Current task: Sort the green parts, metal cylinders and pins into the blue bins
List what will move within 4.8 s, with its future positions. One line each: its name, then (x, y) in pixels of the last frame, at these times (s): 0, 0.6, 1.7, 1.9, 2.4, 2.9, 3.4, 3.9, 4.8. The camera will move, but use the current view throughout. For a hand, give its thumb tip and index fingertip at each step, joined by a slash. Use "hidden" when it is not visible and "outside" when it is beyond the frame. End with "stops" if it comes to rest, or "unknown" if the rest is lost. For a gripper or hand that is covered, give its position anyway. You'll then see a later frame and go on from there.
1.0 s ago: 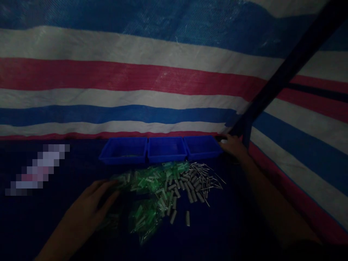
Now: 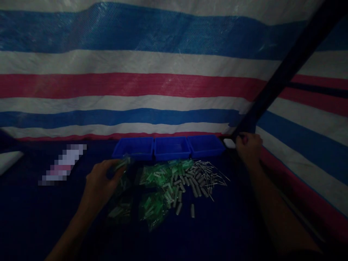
small clear bag of green and metal parts: (123, 167) (162, 171) (167, 177) (170, 175) (173, 176) (171, 173) (158, 172) (169, 169) (109, 137)
left hand: (125, 168)/(123, 163) (155, 175)/(167, 175) (164, 173)/(167, 171) (168, 177)/(170, 175) (170, 181)/(172, 179) (171, 182)/(174, 179) (151, 161)/(160, 176) (165, 181)/(171, 171) (102, 153)/(103, 148)
right hand: (237, 138)/(237, 135) (166, 167)/(167, 161) (165, 184)/(166, 170) (171, 180)/(171, 169) (172, 179)/(173, 166) (173, 169)/(170, 167) (167, 179)/(160, 176) (176, 166)/(173, 175) (175, 171)/(168, 167)

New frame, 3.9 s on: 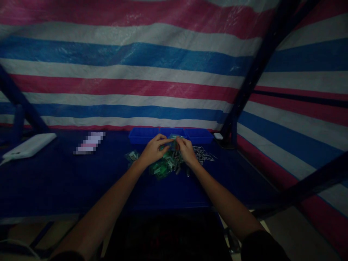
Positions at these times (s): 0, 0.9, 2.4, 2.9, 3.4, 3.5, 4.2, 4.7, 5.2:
small clear bag of green and metal parts: (172, 141) (136, 113) (164, 150) (165, 140) (171, 142) (171, 143) (167, 139) (164, 145) (148, 122)
left hand: (170, 146)/(174, 141) (133, 121)/(132, 120) (164, 146)/(163, 146) (161, 140)/(159, 139) (166, 146)/(166, 145) (166, 143)/(167, 145) (164, 140)/(166, 139) (163, 139)/(165, 143) (149, 125)/(148, 122)
right hand: (178, 136)/(175, 145) (177, 140)/(172, 138) (167, 152)/(167, 153) (172, 142)/(173, 137) (172, 144)/(175, 133) (173, 143)/(177, 131) (171, 139)/(167, 143) (173, 145)/(164, 141) (182, 137)/(177, 135)

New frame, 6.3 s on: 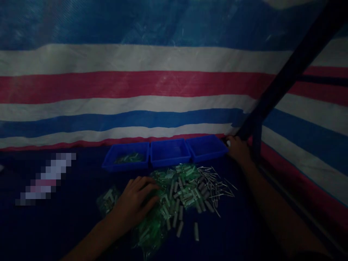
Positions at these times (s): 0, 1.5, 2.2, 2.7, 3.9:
plastic bag of green parts: (155, 185) (162, 193) (156, 192) (154, 190) hidden
left hand: (156, 196)/(160, 190) (149, 201)/(152, 203) (151, 213)/(158, 213) (148, 192)/(149, 182) unknown
right hand: (222, 143)/(226, 140) (170, 205)/(159, 201) (169, 203)/(162, 201) (165, 208)/(160, 197) (178, 210)/(159, 201)

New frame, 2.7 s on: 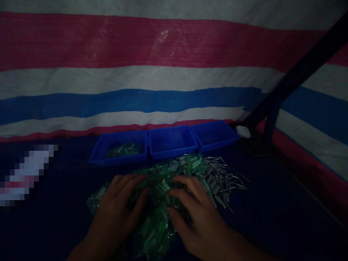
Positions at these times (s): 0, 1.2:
right hand: (172, 211)/(165, 198) (189, 216)/(166, 208)

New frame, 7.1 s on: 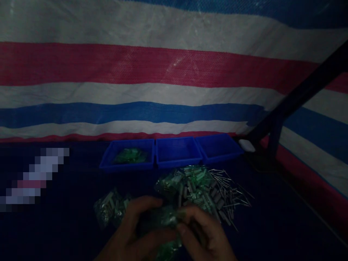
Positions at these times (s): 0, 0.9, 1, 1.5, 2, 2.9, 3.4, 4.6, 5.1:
small clear bag of metal cylinders: (162, 218) (169, 220) (167, 223) (164, 221) (178, 230) outside (159, 218) (161, 219) (176, 249)
left hand: (155, 232)/(170, 224) (155, 228)/(170, 221) (156, 224)/(163, 212) (145, 231)/(155, 225) (153, 243)/(165, 241) (155, 219)/(163, 199) (153, 179)/(157, 175) (146, 183)/(155, 185) (157, 208)/(165, 195)
right hand: (180, 224)/(174, 222) (180, 223)/(168, 221) (184, 226)/(167, 215) (180, 242)/(169, 222) (184, 218)/(185, 221) (176, 180)/(174, 191) (168, 193)/(163, 190) (173, 187)/(167, 184) (177, 184)/(170, 186)

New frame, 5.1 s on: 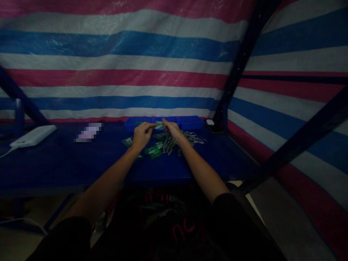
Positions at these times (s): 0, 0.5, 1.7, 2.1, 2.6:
left hand: (153, 127)/(157, 125) (152, 124)/(152, 130) (154, 131)/(154, 127) (163, 133)/(162, 131) (152, 124)/(153, 127)
right hand: (162, 119)/(160, 126) (163, 128)/(154, 125) (155, 130)/(155, 131) (159, 124)/(159, 128) (158, 129)/(153, 127)

